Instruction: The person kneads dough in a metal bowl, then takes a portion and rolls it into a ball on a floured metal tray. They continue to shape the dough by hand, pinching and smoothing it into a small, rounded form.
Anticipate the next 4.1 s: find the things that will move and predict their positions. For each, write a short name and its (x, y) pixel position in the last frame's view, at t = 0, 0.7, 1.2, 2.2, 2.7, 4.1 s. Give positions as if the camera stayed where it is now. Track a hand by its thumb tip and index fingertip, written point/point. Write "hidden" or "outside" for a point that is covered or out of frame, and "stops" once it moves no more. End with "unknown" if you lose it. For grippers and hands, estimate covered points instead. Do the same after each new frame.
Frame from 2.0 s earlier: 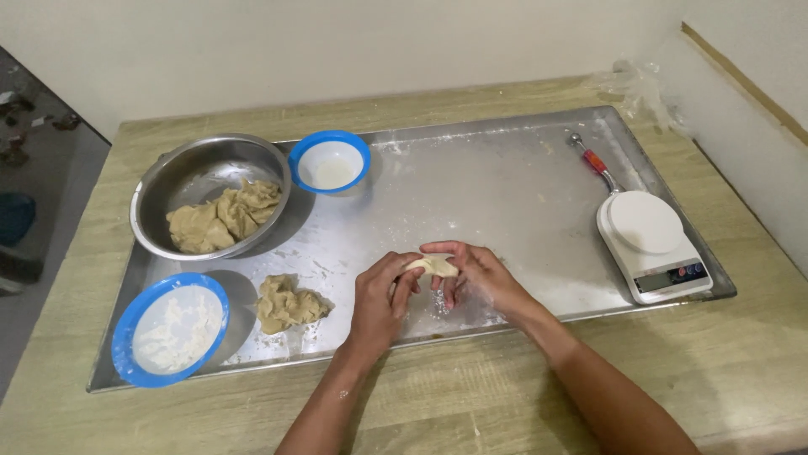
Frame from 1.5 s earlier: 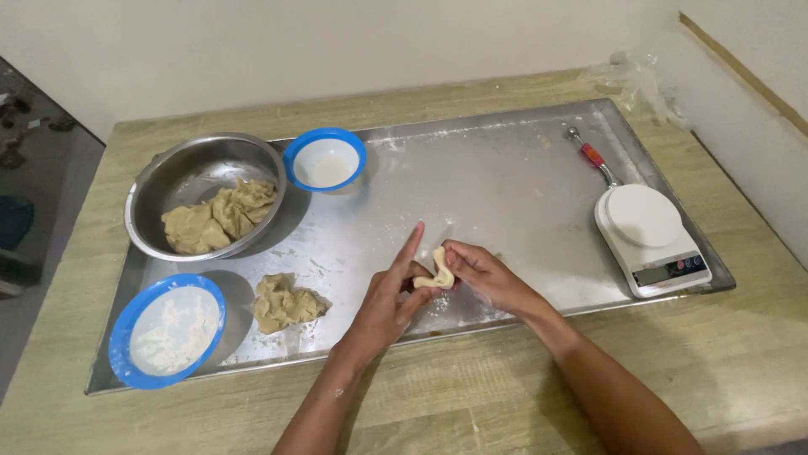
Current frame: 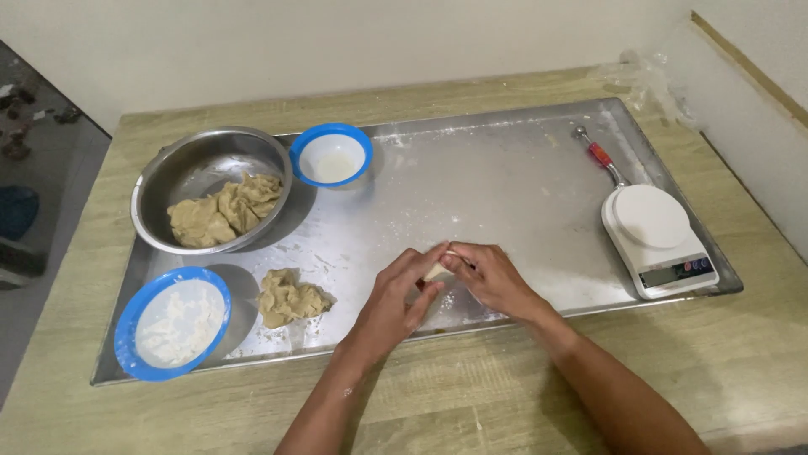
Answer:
left hand: (442, 286)/(447, 245) (437, 275)/(445, 255) (442, 286)/(435, 237) (441, 282)/(449, 245) (444, 280)/(441, 264) (436, 285)/(449, 242)
right hand: (442, 255)/(445, 274) (444, 252)/(441, 277) (456, 247)/(446, 266) (448, 260)/(464, 289) (441, 261)/(428, 255) (430, 286)/(431, 267)

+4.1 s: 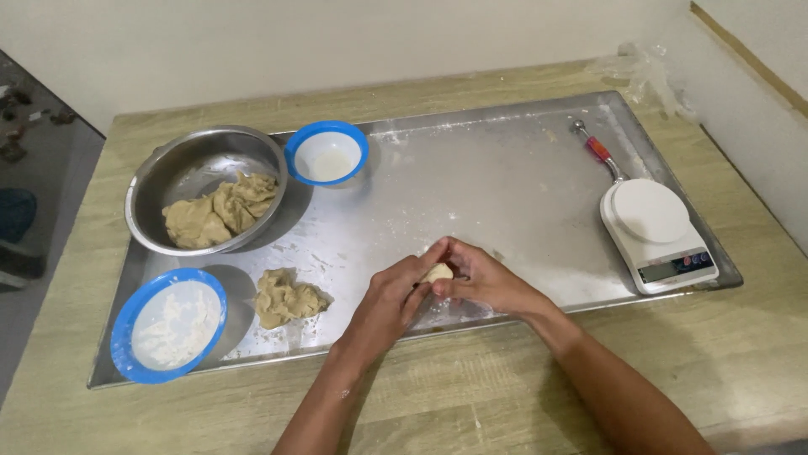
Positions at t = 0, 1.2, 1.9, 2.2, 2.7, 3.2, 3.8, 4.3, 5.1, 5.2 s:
small pale piece of dough: (438, 272) (441, 273) (430, 258) (437, 270) (443, 269) (433, 264) (436, 259) stops
left hand: (433, 284)/(446, 240) (429, 273)/(441, 262) (420, 263)/(429, 257) (430, 282)/(437, 237) (443, 286)/(448, 276) (429, 272)/(436, 237) (428, 275)/(435, 236) (426, 275)/(432, 274) (438, 282)/(445, 256) (441, 284)/(435, 233)
right hand: (427, 284)/(428, 266) (450, 238)/(456, 302) (439, 266)/(437, 248) (441, 269)/(445, 264) (431, 274)/(438, 285) (431, 269)/(440, 287) (445, 253)/(449, 277) (448, 251)/(428, 252) (432, 267)/(430, 279) (439, 267)/(443, 280)

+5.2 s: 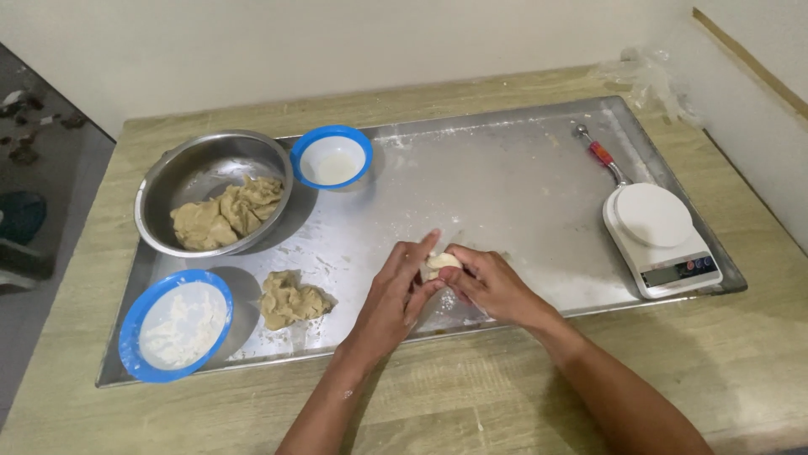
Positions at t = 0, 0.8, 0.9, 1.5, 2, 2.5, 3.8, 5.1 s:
small pale piece of dough: (442, 263) (433, 270) (431, 272) (443, 269) (443, 264) (436, 262) (444, 282) (439, 265)
left hand: (442, 286)/(436, 236) (427, 269)/(435, 259) (429, 270)/(440, 260) (435, 281)/(440, 263) (428, 275)/(437, 255) (424, 274)/(434, 259) (452, 295)/(441, 289) (442, 288)/(434, 242)
right hand: (440, 269)/(444, 282) (442, 250)/(427, 261) (432, 260)/(423, 281) (437, 282)/(427, 276) (440, 280)/(428, 252) (450, 261)/(429, 252) (451, 257)/(450, 303) (447, 265)/(435, 269)

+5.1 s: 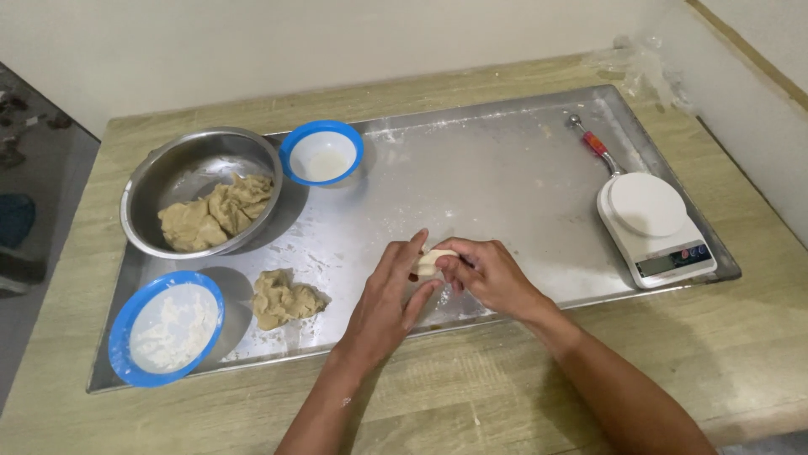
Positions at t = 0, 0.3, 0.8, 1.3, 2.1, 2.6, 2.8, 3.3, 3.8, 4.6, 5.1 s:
left hand: (435, 284)/(427, 237) (420, 274)/(430, 254) (409, 267)/(426, 250) (426, 278)/(438, 263) (431, 280)/(439, 263) (413, 267)/(428, 255) (431, 283)/(437, 247) (418, 279)/(428, 260) (411, 264)/(423, 256) (402, 256)/(415, 259) (410, 265)/(414, 247)
right hand: (441, 260)/(429, 264) (426, 281)/(423, 258) (450, 245)/(424, 260) (445, 241)/(432, 252) (433, 261)/(440, 289) (424, 271)/(433, 289) (428, 269)/(444, 295) (428, 275)/(428, 277) (456, 226)/(425, 272) (438, 251)/(421, 245) (441, 257)/(438, 249)

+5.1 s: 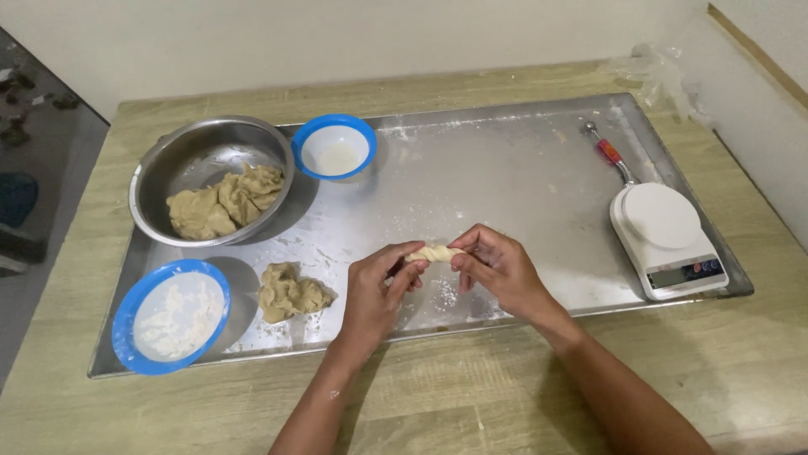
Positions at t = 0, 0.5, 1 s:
left hand: (422, 264)/(427, 246) (411, 251)/(419, 245) (422, 262)/(422, 241)

